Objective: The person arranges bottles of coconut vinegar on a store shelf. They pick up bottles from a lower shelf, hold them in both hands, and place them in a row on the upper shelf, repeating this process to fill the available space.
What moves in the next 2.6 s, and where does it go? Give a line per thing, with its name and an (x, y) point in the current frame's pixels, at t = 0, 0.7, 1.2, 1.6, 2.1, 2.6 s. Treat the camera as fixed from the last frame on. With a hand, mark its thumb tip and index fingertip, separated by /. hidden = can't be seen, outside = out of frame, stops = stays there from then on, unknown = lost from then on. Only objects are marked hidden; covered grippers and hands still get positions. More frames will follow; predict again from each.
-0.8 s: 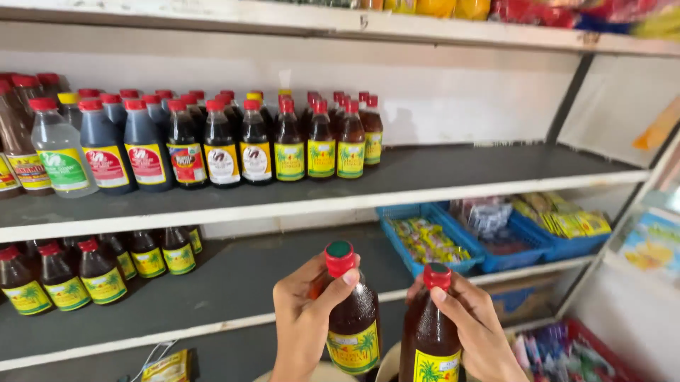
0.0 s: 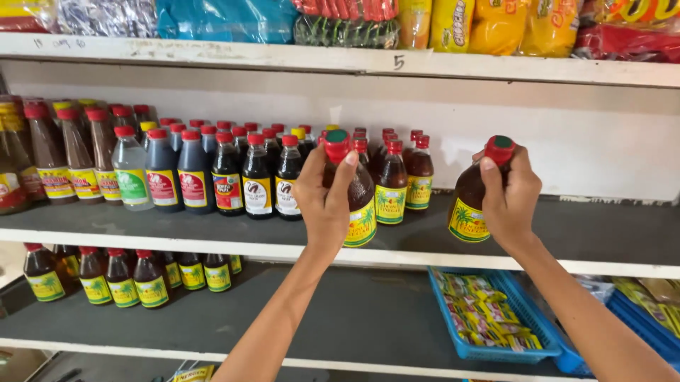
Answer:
coconut vinegar bottle with red cap: (477, 195) (438, 199) (436, 199) (427, 192) (424, 189) (422, 187)
left hand: (351, 155)/(349, 154) (356, 161)/(356, 168) (367, 159)/(361, 170) (368, 159)/(363, 162) stops
right hand: (489, 156)/(489, 151) (443, 160)/(440, 162) (425, 230)/(454, 199) (421, 220)/(443, 194) (417, 217)/(440, 194) (416, 217)/(437, 194)

